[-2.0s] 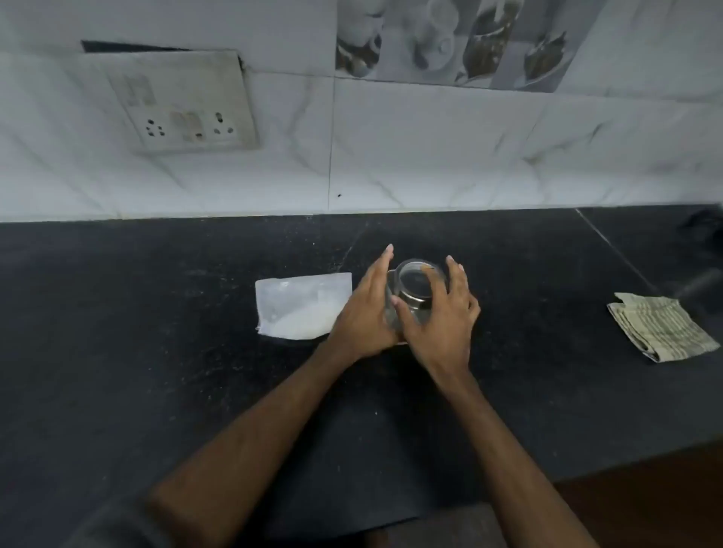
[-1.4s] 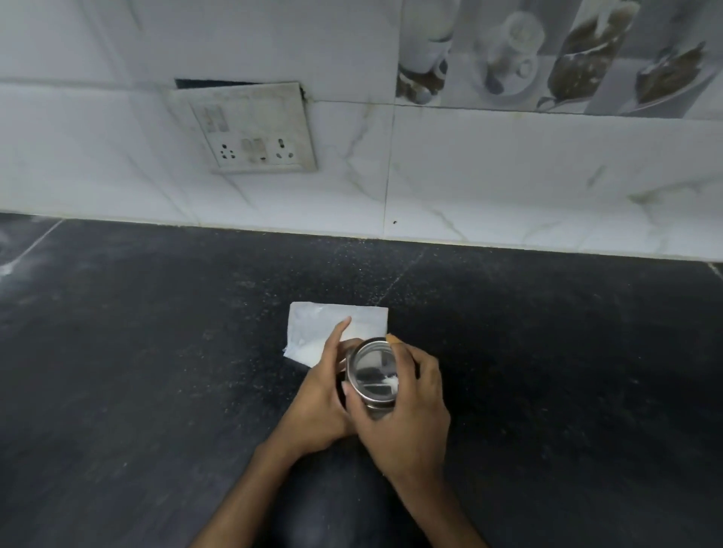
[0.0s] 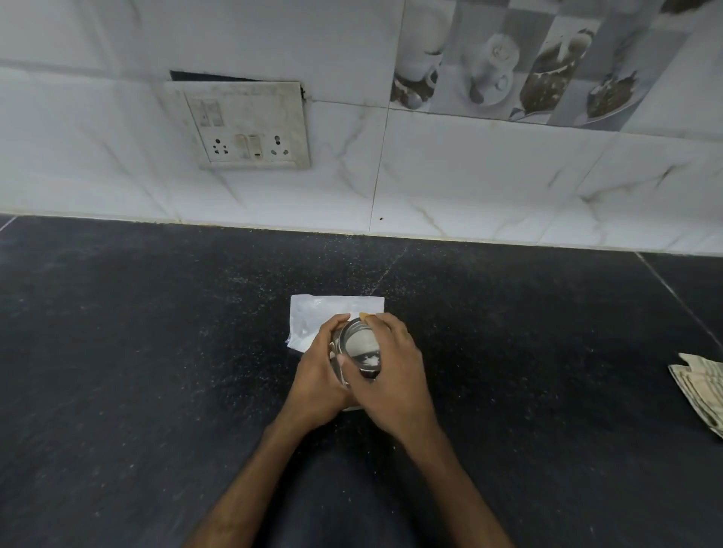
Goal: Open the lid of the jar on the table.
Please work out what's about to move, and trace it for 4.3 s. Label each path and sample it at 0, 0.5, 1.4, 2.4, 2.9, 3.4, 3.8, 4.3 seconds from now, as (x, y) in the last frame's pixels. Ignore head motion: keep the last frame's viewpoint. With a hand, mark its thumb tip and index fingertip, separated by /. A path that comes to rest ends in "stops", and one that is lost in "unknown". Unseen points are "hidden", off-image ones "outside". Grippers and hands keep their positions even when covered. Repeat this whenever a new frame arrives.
right hand: (339, 357)/(365, 312) (337, 364)/(367, 302) (331, 359)/(352, 295) (338, 365)/(349, 314) (340, 368)/(351, 311) (335, 367)/(352, 300) (340, 376)/(338, 308) (342, 371)/(352, 309)

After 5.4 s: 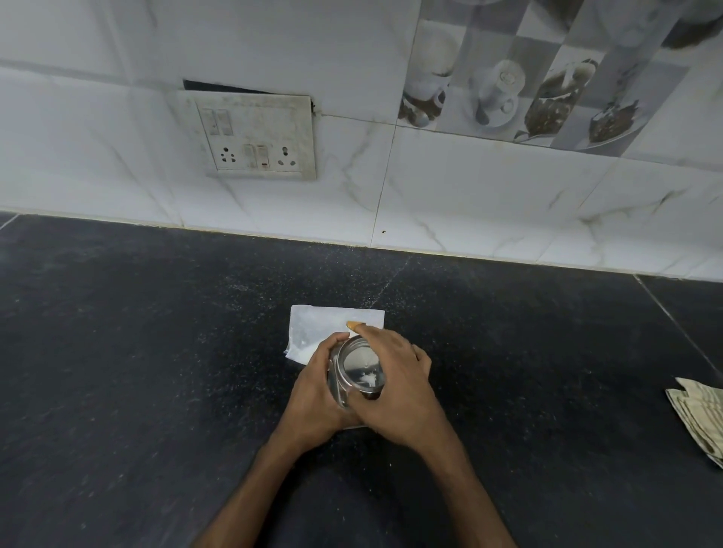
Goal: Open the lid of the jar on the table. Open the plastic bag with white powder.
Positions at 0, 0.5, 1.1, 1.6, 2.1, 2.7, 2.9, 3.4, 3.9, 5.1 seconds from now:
round metal jar lid: (364, 365) (363, 365) (363, 363) (362, 362) (363, 363) (362, 365) (362, 364) (361, 367) (437, 370) (437, 392)
left hand: (382, 415)/(353, 336) (383, 415)/(352, 335) (384, 414)/(351, 336) (383, 414)/(353, 335) (382, 414)/(354, 336) (383, 414)/(354, 335) (382, 414)/(355, 335) (381, 419)/(359, 341) (381, 421)/(354, 338) (311, 315)/(300, 294)
right hand: (346, 388)/(352, 320) (342, 382)/(356, 318) (336, 386)/(355, 314) (341, 381)/(353, 317) (342, 382)/(354, 322) (346, 389)/(348, 320) (342, 387)/(348, 321) (358, 392)/(327, 338) (416, 381)/(440, 335) (388, 319)/(404, 304)

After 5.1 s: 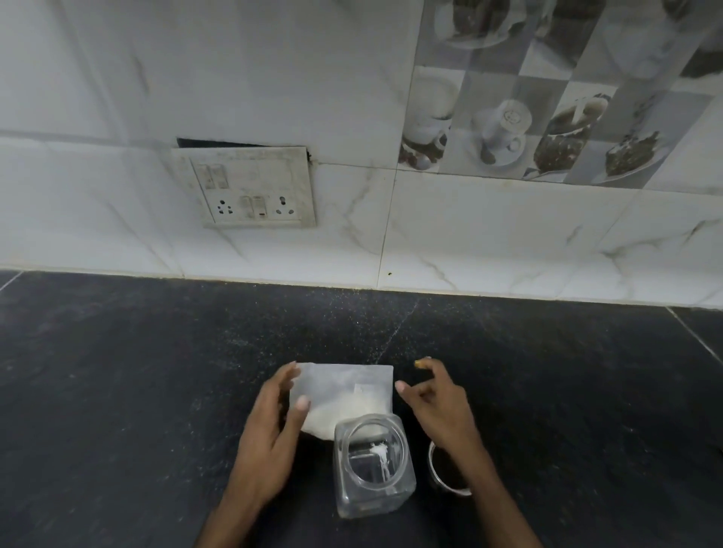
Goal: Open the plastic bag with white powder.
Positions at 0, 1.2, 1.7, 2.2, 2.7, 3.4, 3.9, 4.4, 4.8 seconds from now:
zip plastic bag of white powder: (341, 399) (345, 332) (318, 358) (336, 367) (314, 383) (311, 381) (306, 389) (269, 352) (273, 355)
left hand: (308, 395)/(297, 363) (294, 322)/(285, 311) (316, 274)/(315, 271) (324, 262)/(323, 247) (306, 244)/(315, 234) (292, 241)/(297, 240) (277, 228)/(283, 228) (231, 214)/(243, 216) (160, 220)/(166, 215)
right hand: (397, 384)/(414, 363) (394, 337)/(416, 304) (400, 320)/(415, 286) (335, 260)/(339, 248) (330, 262)/(335, 254) (363, 309)/(364, 298) (371, 307)/(369, 307) (365, 350)/(370, 322) (367, 276)/(372, 273)

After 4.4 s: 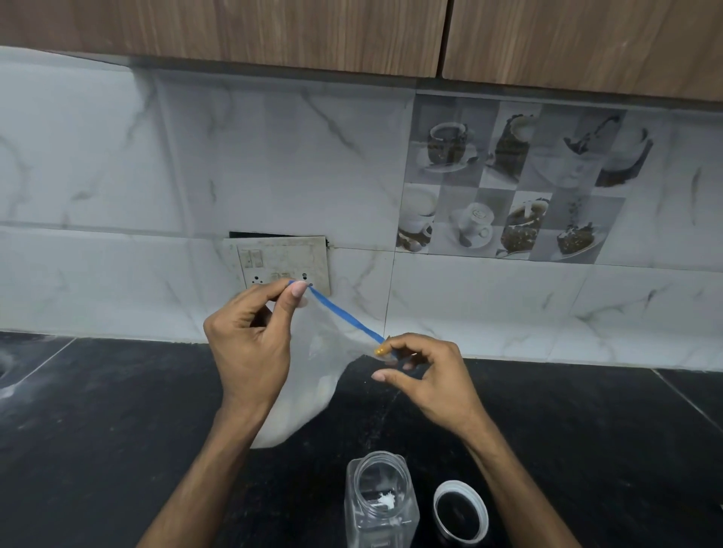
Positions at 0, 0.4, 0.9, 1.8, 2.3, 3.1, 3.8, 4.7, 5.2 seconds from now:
zip plastic bag of white powder: (312, 364) (311, 371) (341, 367) (346, 364) (341, 371) (410, 379) (413, 389) (428, 398) (426, 392)
left hand: (298, 279)/(304, 280) (247, 285)/(249, 282) (322, 317)/(317, 296) (361, 327)/(354, 315) (347, 324)/(340, 316) (375, 361)/(371, 345) (370, 374)/(369, 357) (378, 377)/(376, 356) (384, 380)/(383, 357)
right hand: (372, 378)/(375, 355) (372, 322)/(376, 320) (356, 326)/(358, 323) (397, 400)/(393, 371) (395, 394)/(389, 383) (474, 369)/(476, 345) (486, 372)/(509, 345) (493, 371)/(510, 354) (509, 382)/(493, 374)

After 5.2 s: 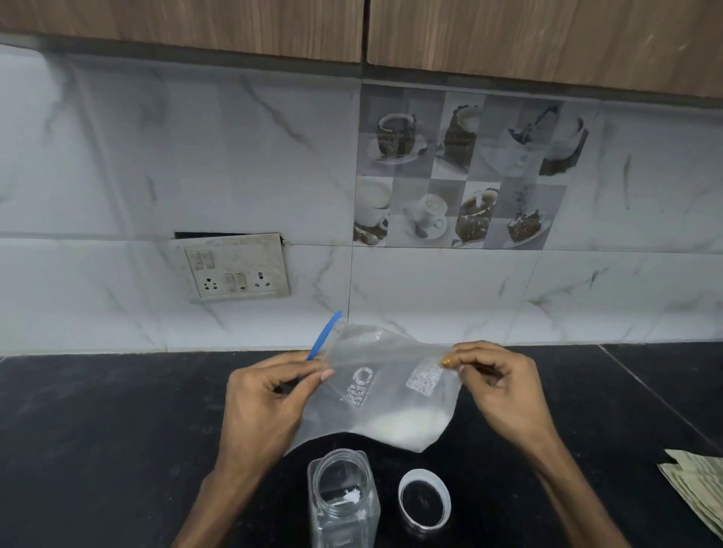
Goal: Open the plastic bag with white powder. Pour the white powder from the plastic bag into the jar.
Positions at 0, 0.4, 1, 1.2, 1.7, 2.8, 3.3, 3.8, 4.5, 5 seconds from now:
zip plastic bag of white powder: (377, 386) (378, 385) (402, 397) (421, 410) (413, 426) (398, 410) (399, 411) (400, 412) (392, 414) (391, 414)
left hand: (331, 378)/(330, 355) (331, 379)/(333, 359) (346, 395)/(344, 374) (356, 420)/(356, 401) (350, 461)/(345, 457) (339, 458)/(344, 460) (338, 460)/(341, 464) (341, 458)/(347, 454) (338, 462)/(344, 457) (333, 465)/(340, 461)
right hand: (460, 369)/(443, 363) (446, 372)/(464, 356) (482, 364)/(484, 369) (499, 368)/(497, 375) (478, 377)/(479, 379) (457, 353)/(463, 353) (460, 355)/(467, 355) (464, 352)/(470, 353) (455, 352)/(462, 353) (453, 353)/(462, 352)

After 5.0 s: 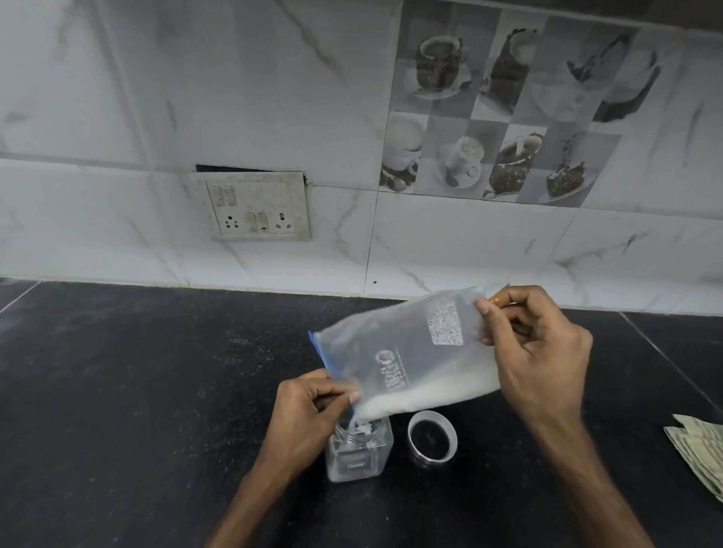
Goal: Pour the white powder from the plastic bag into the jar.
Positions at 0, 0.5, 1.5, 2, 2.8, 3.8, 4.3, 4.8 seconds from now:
right hand: (487, 297)/(496, 298) (484, 297)/(492, 295) (492, 294)/(500, 293) (486, 296)/(496, 292) (472, 327)/(482, 307) (477, 311)/(500, 274) (479, 312)/(498, 283) (483, 313)/(501, 283)

